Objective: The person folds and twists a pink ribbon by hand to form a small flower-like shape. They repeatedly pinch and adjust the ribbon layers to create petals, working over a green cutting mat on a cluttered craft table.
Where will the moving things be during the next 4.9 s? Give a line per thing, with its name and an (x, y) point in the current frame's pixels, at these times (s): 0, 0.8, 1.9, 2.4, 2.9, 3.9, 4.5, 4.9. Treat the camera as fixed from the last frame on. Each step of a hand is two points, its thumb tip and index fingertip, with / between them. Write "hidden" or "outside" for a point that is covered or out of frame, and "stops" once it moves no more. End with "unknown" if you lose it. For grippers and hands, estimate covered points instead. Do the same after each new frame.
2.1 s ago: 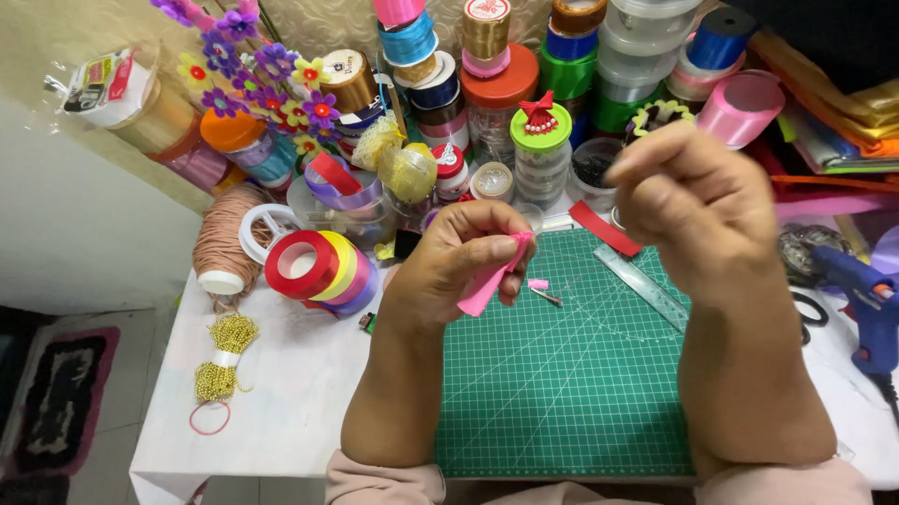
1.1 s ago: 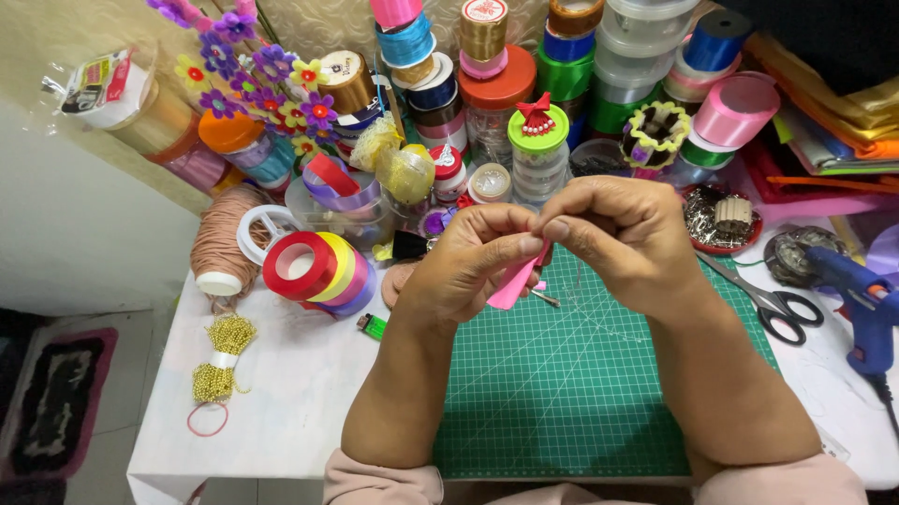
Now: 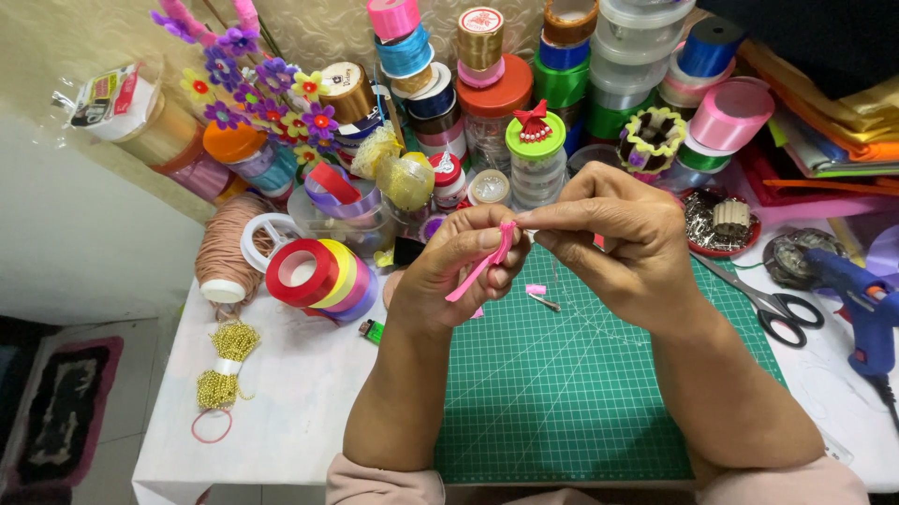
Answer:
pink ribbon piece: (492, 255) (490, 261) (490, 230) (513, 232) (528, 187) (537, 182) (543, 223) (547, 247)
left hand: (503, 236)/(513, 239) (501, 243)/(512, 245) (502, 202)/(520, 203) (514, 189)/(518, 182) (532, 182)/(530, 173) (538, 186)/(538, 165) (533, 182)/(535, 166) (553, 219)/(555, 201)
right hand: (536, 237)/(526, 212) (535, 236)/(524, 220) (525, 198)/(518, 191) (576, 179)/(570, 167) (551, 178)/(540, 163) (539, 170)/(535, 166) (532, 176)/(531, 169) (534, 205)/(527, 188)

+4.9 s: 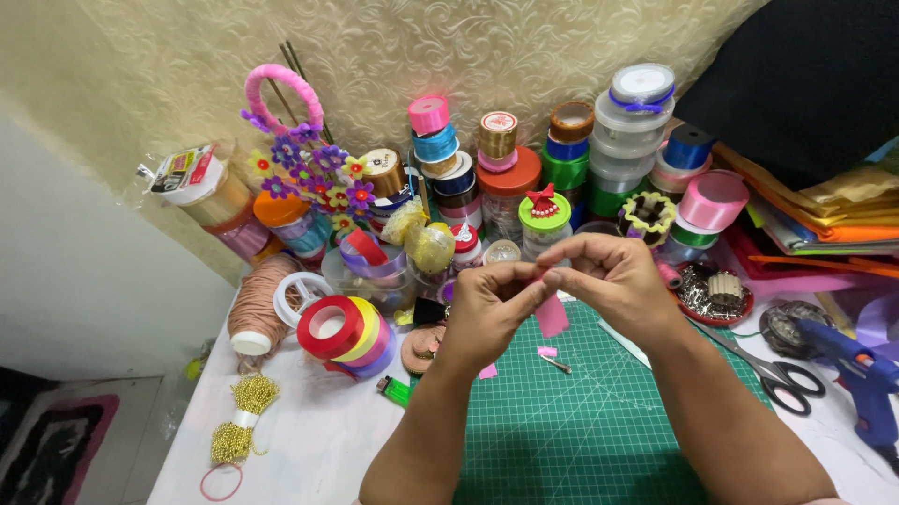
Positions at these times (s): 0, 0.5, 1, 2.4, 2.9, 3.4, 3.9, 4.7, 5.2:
pink ribbon piece: (549, 309) (555, 353) (540, 336) (523, 341) (515, 323) (512, 342) (534, 347) (519, 285) (548, 280)
left hand: (554, 285)/(556, 270) (570, 323)/(573, 309) (559, 296)/(565, 294) (535, 306)/(548, 303) (526, 290)/(536, 290) (533, 303)/(537, 300) (558, 317)/(559, 316) (528, 271)/(529, 274) (554, 273)/(552, 268)
right hand: (537, 272)/(532, 258) (558, 311)/(552, 305) (549, 288)/(548, 277) (537, 290)/(526, 295) (546, 306)/(536, 284) (579, 249)/(598, 286) (583, 247)/(608, 310) (611, 230)/(608, 212) (578, 284)/(580, 255)

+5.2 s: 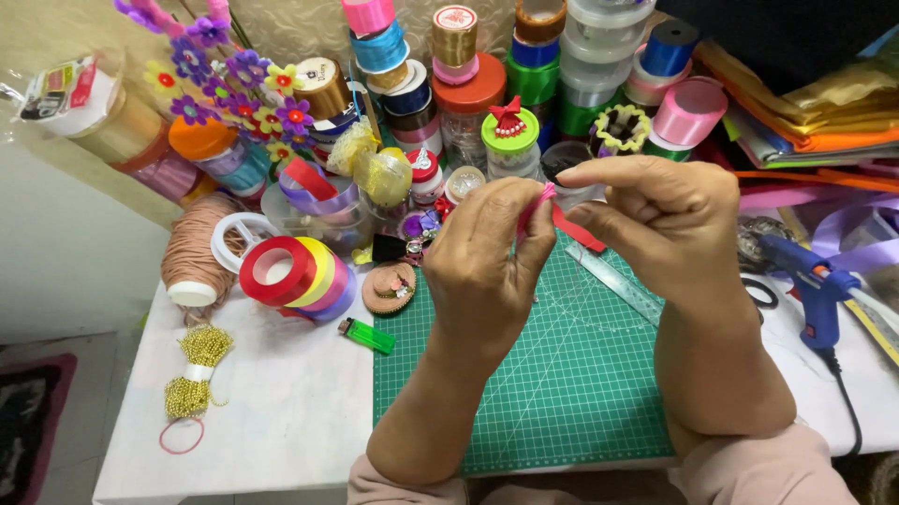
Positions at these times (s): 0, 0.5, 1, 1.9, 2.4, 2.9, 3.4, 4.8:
pink ribbon piece: (535, 208) (559, 210) (523, 208) (501, 243) (501, 232) (512, 254) (517, 247) (536, 207)
left hand: (543, 199)/(541, 193) (560, 210)/(553, 200) (539, 203)/(540, 191) (514, 205)/(533, 201) (505, 198)/(516, 174) (526, 213)/(531, 159) (527, 212)/(528, 162) (569, 202)/(536, 174)
right hand: (568, 211)/(571, 177) (574, 200)/(574, 189) (553, 190)/(552, 189) (573, 176)/(548, 185) (582, 166)/(547, 173) (528, 196)/(508, 193) (524, 203)/(517, 205) (557, 162)/(548, 168)

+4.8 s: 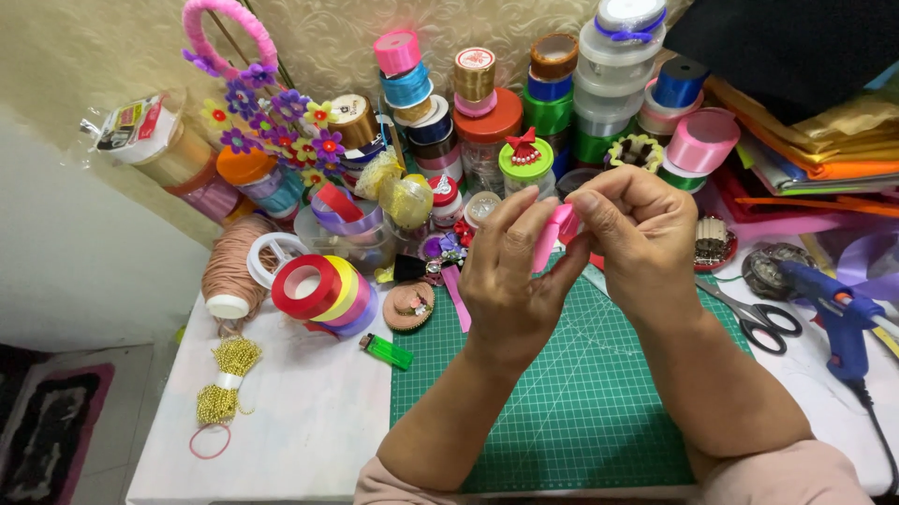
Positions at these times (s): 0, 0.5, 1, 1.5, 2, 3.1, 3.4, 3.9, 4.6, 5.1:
pink ribbon piece: (555, 231) (560, 231) (568, 236) (525, 233) (517, 246) (532, 232) (568, 200) (551, 197) (535, 206) (536, 205)
left hand: (587, 227)/(554, 200) (572, 216)/(562, 199) (576, 222)/(573, 208) (561, 236)/(553, 222) (542, 247)/(536, 234) (539, 244)/(535, 211) (554, 248)/(494, 182) (562, 239)/(536, 194) (530, 224)/(524, 197) (527, 224)/(526, 199)
right hand: (574, 189)/(566, 195) (578, 192)/(570, 197) (591, 192)/(581, 200) (557, 221)/(555, 212) (546, 247)/(543, 234) (558, 219)/(554, 212) (585, 202)/(590, 193) (569, 222)/(575, 207) (554, 230)/(563, 212) (549, 230)/(556, 208)

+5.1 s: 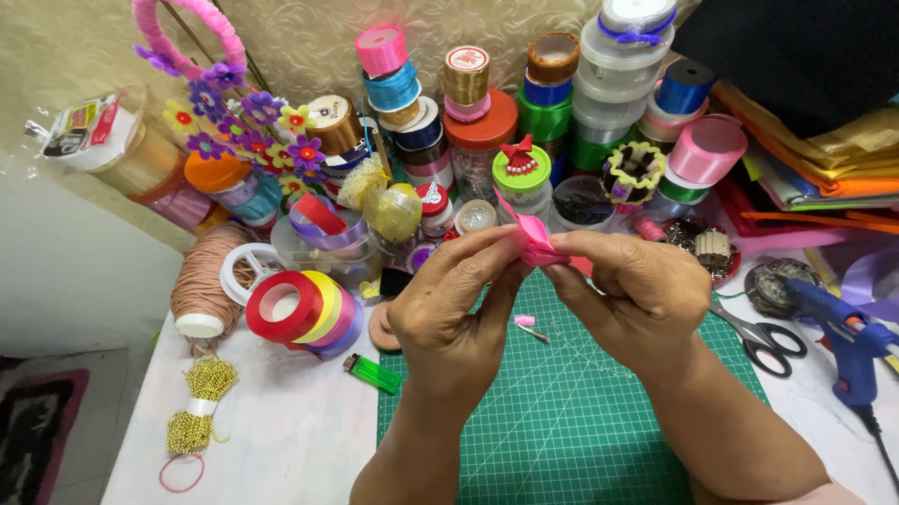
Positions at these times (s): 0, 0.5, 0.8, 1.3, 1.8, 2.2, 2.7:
left hand: (524, 260)/(524, 236) (547, 292)/(517, 221) (540, 276)/(512, 221) (540, 271)/(514, 218) (544, 275)/(517, 223) (537, 273)/(512, 224) (534, 272)/(511, 225)

